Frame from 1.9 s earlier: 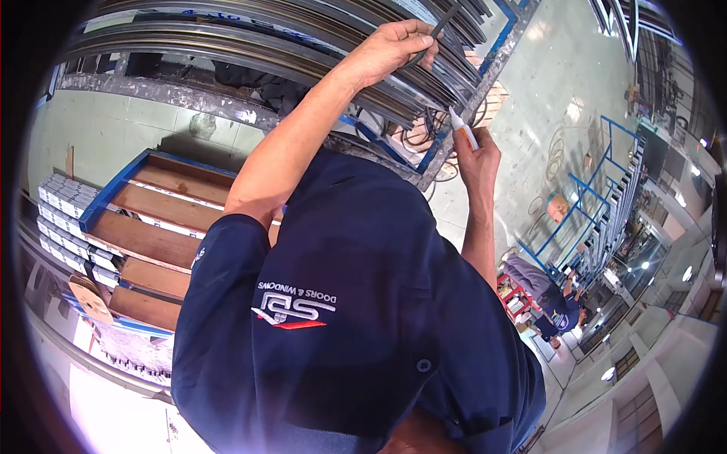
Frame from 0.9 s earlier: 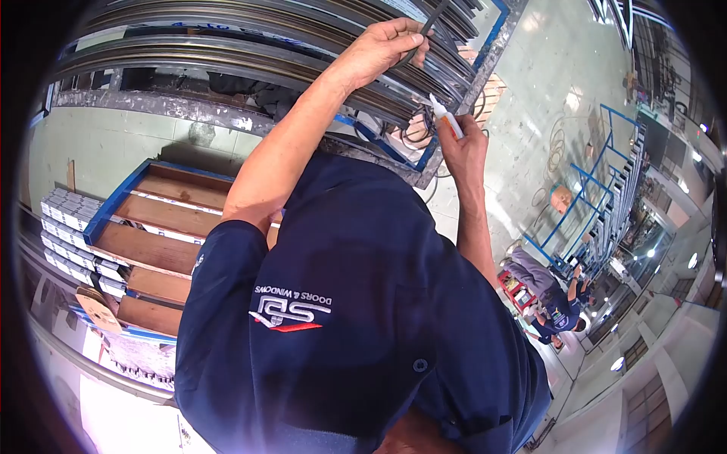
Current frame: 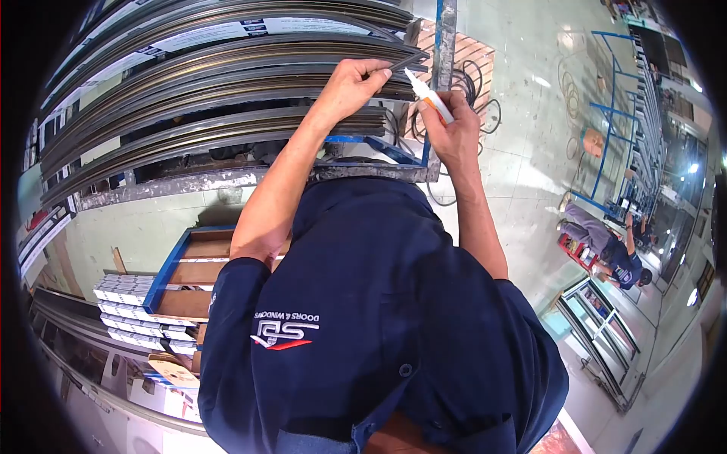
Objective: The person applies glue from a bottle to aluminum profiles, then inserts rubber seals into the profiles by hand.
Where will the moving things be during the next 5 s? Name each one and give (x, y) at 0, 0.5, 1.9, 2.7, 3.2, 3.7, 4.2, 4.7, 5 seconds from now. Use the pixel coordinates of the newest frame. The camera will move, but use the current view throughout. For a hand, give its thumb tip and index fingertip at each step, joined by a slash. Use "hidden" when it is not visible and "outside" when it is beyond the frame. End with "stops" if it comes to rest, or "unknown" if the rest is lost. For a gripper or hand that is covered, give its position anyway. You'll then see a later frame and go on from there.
white glue bottle with orange label: (432, 99) (420, 89) (427, 82) (424, 82) (429, 77) (421, 77) (426, 69) (432, 63) (424, 72)
black rubber seal strip: (400, 66) (395, 64) (398, 60) (397, 59) (390, 52) stops
left hand: (390, 73)/(392, 69) (387, 72)/(390, 66) (387, 69)/(390, 67) (387, 69)/(390, 65) (378, 57)/(385, 69) stops
right hand: (424, 104)/(434, 97) (412, 95)/(426, 92) (422, 88)/(433, 81) (421, 88)/(429, 80) (424, 84)/(433, 75) (415, 83)/(426, 75) (421, 75)/(432, 68) (426, 70)/(437, 63) (421, 80)/(431, 71)

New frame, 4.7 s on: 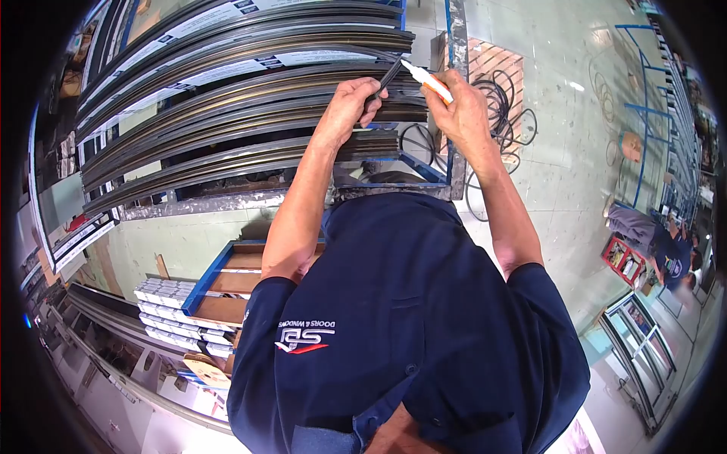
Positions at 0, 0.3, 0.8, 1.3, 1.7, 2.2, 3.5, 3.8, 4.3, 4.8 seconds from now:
white glue bottle with orange label: (429, 83) (422, 93) (476, 117) (448, 120) (445, 115) (442, 118) (450, 135) (450, 136) (450, 138) (442, 139)
black rubber seal strip: (387, 78) (386, 79) (412, 113) (411, 116) (411, 113) (402, 117) (408, 112) stops
left hand: (378, 82)/(386, 96) (378, 82)/(386, 95) (401, 121)/(405, 107) (402, 126)/(404, 114) (416, 141)/(424, 115) (334, 137)/(341, 117) (410, 161)/(420, 127) (409, 162)/(420, 128) (413, 170)/(425, 133) (410, 169)/(417, 137)
right hand: (424, 91)/(435, 82) (419, 102)/(429, 91) (469, 118)/(464, 108) (428, 120)/(432, 121) (426, 117)/(428, 118) (426, 116)/(432, 122) (435, 134)/(435, 127) (434, 135)/(433, 126) stops

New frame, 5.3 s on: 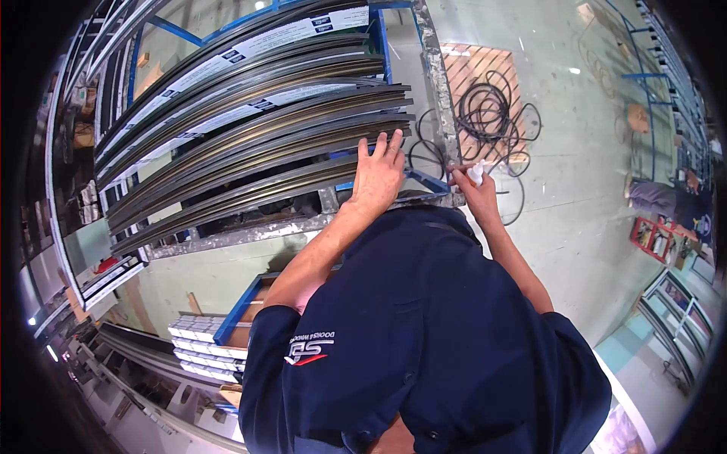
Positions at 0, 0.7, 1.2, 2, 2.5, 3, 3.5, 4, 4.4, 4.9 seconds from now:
white glue bottle with orange label: (475, 174) (441, 146) (451, 136) (492, 235) (488, 236) (481, 220) (442, 114) (429, 125) (413, 122) (411, 121)
black rubber seal strip: hidden hidden hidden hidden hidden hidden (399, 114) (340, 89) (326, 89) (327, 89)
left hand: (401, 176)/(397, 152) (398, 177)/(403, 144) (398, 171)/(402, 144) (425, 216)/(435, 206) (405, 214)/(422, 206) (408, 205)/(420, 199) (389, 124)/(392, 112) (345, 97)/(349, 90) (330, 95)/(336, 88) (330, 95)/(336, 87)
right hand: (454, 171)/(451, 170) (422, 152)/(422, 147) (431, 140)/(429, 138) (478, 225)/(477, 223) (472, 228)/(471, 230) (465, 213)/(465, 215) (422, 117)/(422, 112) (426, 132)/(433, 124) (411, 129)/(420, 121) (406, 128)/(418, 120)

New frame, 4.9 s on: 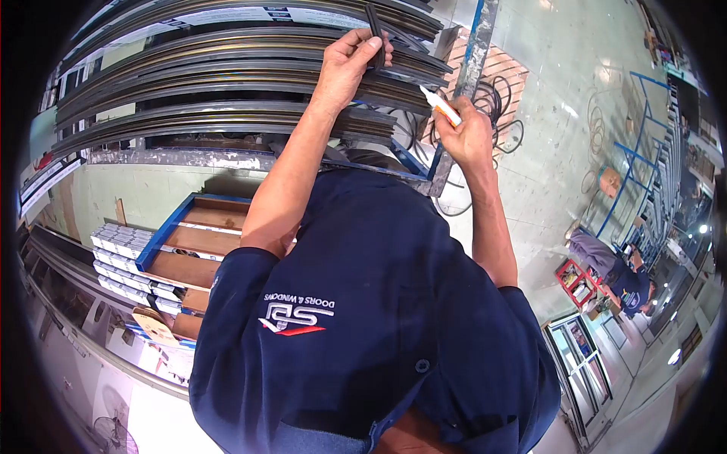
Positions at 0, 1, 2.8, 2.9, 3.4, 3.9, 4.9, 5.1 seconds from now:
white glue bottle with orange label: (443, 108) (454, 114) (450, 110) (445, 109) (460, 86) (441, 82) (453, 71) (458, 68)
black rubber seal strip: (376, 32) (375, 32) hidden (376, 30) (409, 46) (413, 49) stops
right hand: (436, 112)/(450, 110) (448, 118)/(458, 118) (447, 115)/(455, 113) (442, 113)/(452, 111) (448, 93)/(457, 89) (435, 88)/(445, 82) (448, 78)/(458, 73) (452, 74)/(463, 71)

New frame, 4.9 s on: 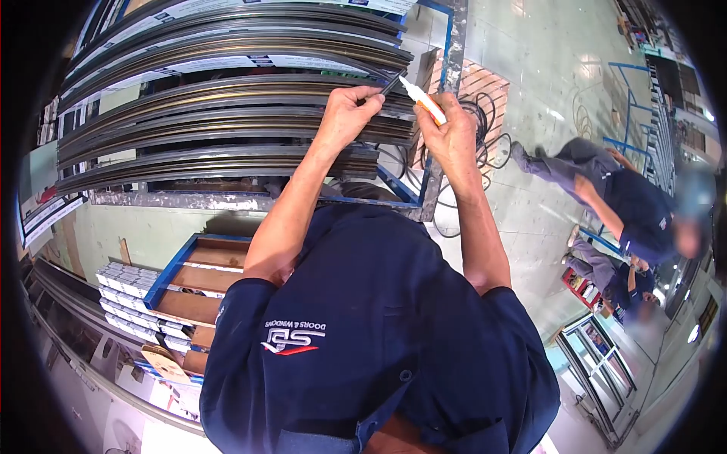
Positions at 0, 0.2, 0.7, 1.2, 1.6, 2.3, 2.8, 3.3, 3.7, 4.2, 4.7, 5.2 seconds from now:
white glue bottle with orange label: (424, 101) (428, 98) (424, 105) (410, 105) (406, 101) (409, 93) (415, 86) (470, 97) (461, 142) (435, 127) (429, 123) (430, 123)
black rubber seal strip: (389, 87) (388, 88) (385, 85) (374, 81) (377, 79) (374, 78) (371, 81) (378, 83) (402, 121) stops
left hand: (382, 98)/(384, 94) (382, 98)/(385, 94) (380, 96)/(383, 93) (370, 83)/(373, 90) (369, 83)/(373, 91) (366, 81)/(370, 89) (365, 82)/(371, 91) (375, 94)/(378, 96) (392, 125)/(393, 117) (385, 128)/(388, 121) (392, 141)/(390, 130) (388, 140)/(387, 121)
right hand: (419, 109)/(429, 103) (422, 105)/(433, 99) (418, 112)/(427, 105) (402, 113)/(415, 103) (400, 110)/(411, 99) (406, 101)/(417, 92) (412, 94)/(423, 85) (475, 99)/(466, 89) (446, 139)/(446, 130) (419, 127)/(418, 126) (412, 121)/(414, 124) (412, 120)/(415, 123)

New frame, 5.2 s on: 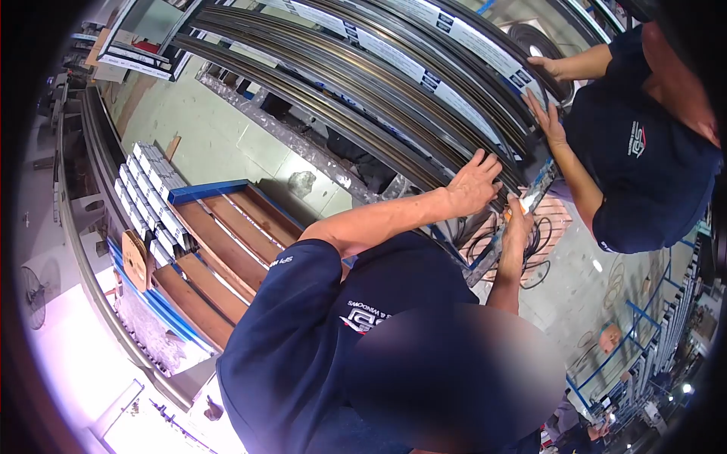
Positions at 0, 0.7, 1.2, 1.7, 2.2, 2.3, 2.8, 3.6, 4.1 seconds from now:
white glue bottle with orange label: (523, 204) (520, 209) (521, 209) (523, 207) (522, 207) (522, 208) (521, 206) (527, 218) (522, 222)
left hand: (493, 198)/(499, 184) (456, 160)/(467, 148) (468, 186)/(478, 158) (481, 176)/(484, 161) (462, 159)/(470, 149) (455, 152)/(463, 143) (426, 126)/(428, 117) (465, 174)/(476, 159) (484, 214)/(502, 192)
right hand: (511, 195)/(511, 199) (512, 195)/(511, 203) (510, 196)/(511, 198) (511, 196)/(511, 195) (512, 195)/(512, 195) (510, 196)/(511, 196) (510, 195)/(507, 200) (518, 206)/(516, 203) (511, 216)/(515, 203)

